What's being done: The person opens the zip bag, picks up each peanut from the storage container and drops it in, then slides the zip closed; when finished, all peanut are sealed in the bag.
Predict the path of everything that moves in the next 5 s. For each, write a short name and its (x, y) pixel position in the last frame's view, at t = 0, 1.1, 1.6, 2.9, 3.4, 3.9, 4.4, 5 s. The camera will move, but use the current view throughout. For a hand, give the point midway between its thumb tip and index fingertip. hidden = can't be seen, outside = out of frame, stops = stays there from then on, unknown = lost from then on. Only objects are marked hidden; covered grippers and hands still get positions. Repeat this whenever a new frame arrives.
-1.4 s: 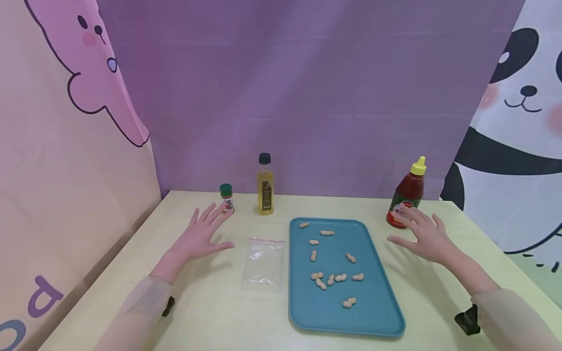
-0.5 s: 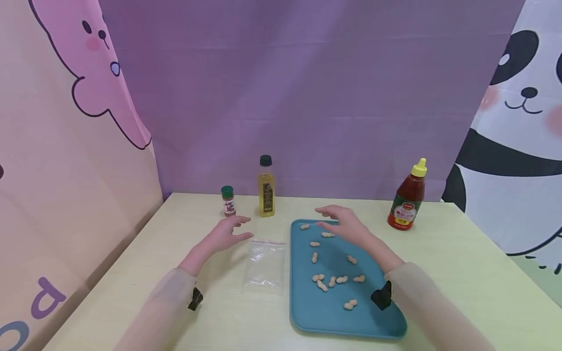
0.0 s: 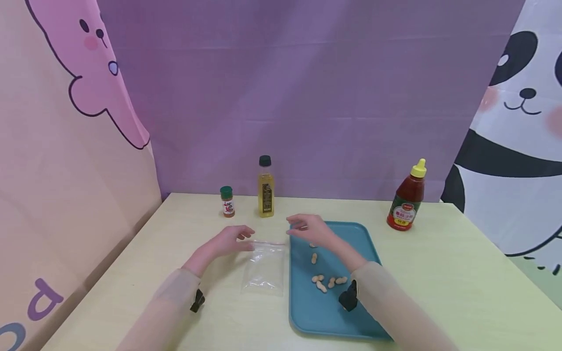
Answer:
clear plastic zip bag: (265, 267) (262, 263) (255, 260) (270, 244) (271, 243) (273, 243) (271, 243) (270, 236)
left hand: (265, 238) (265, 242) (265, 230) (279, 233) (279, 236) (273, 236) (267, 233) (279, 222)
right hand: (297, 224) (284, 244) (282, 240) (284, 237) (289, 235) (293, 237) (291, 237) (285, 234)

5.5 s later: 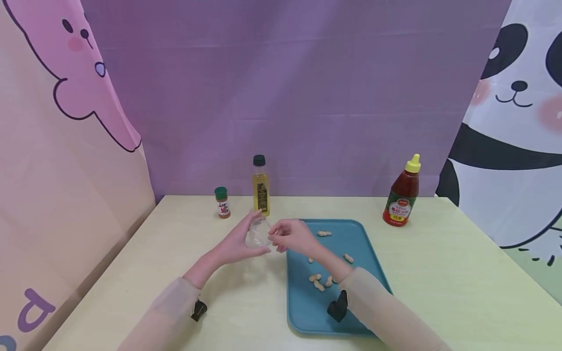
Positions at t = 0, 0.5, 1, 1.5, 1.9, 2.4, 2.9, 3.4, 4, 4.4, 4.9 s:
peanut in shell: (349, 258) (349, 258) (349, 258) (349, 258) (349, 258) (347, 258) (347, 258) (348, 260) (337, 241) (316, 234) (285, 234)
right hand: (280, 235) (284, 237) (309, 235) (345, 238) (355, 246) (358, 253) (354, 253) (356, 256) (346, 239) (325, 233) (295, 232)

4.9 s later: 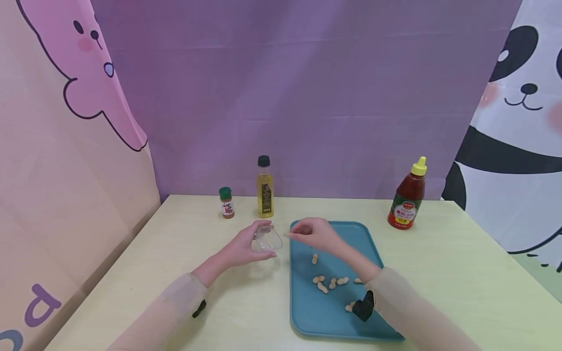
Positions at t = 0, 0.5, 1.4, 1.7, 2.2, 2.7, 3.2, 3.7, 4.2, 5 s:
peanut in shell: (289, 235) (275, 239) hidden hidden hidden hidden hidden hidden hidden hidden
peanut in shell: (358, 281) (358, 281) (358, 281) (358, 281) (358, 281) (358, 281) (359, 282) (359, 279) (358, 274) (331, 248)
right hand: (299, 233) (287, 237) (296, 235) (313, 237) (345, 247) (361, 263) (366, 274) (366, 274) (366, 270) (341, 247)

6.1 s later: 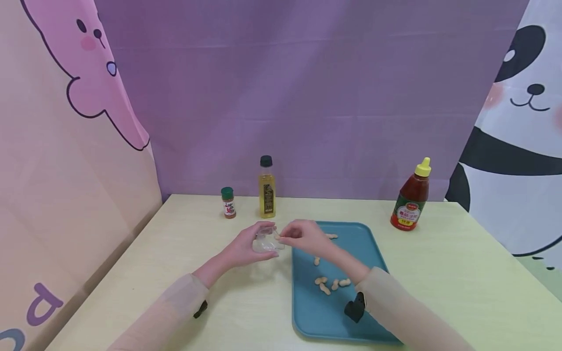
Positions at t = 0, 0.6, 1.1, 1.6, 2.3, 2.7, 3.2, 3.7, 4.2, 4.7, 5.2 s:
peanut in shell: (355, 308) (355, 308) (355, 308) (355, 308) (355, 308) (354, 310) (354, 306) (350, 292) (329, 260) (300, 243) (277, 241)
right hand: (290, 237) (288, 239) (304, 239) (329, 255) (357, 286) (363, 300) (364, 299) (361, 286) (341, 259) (311, 242) (291, 240)

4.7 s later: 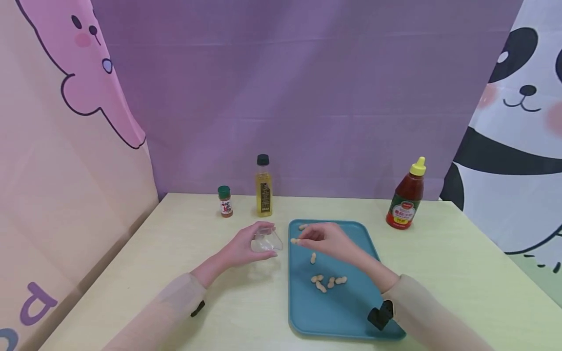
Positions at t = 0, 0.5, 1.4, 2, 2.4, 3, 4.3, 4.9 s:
peanut in shell: (296, 241) (273, 240) hidden hidden hidden hidden hidden hidden
peanut in shell: (341, 280) (341, 280) (341, 280) (341, 280) (341, 280) (341, 280) (342, 270) (315, 250)
right hand: (308, 241) (287, 238) (287, 237) (310, 242) (333, 252) (347, 270) (351, 266) (326, 249)

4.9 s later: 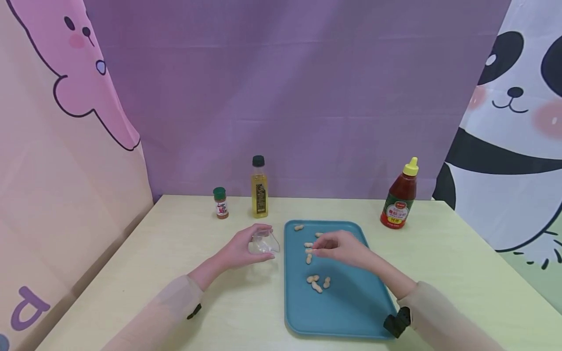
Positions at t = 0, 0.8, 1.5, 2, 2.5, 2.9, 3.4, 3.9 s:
peanut in shell: (310, 251) (271, 244) hidden hidden hidden hidden hidden hidden
right hand: (322, 249) (285, 242) (295, 229) (323, 222) (328, 227) (329, 234) (330, 236) (331, 240)

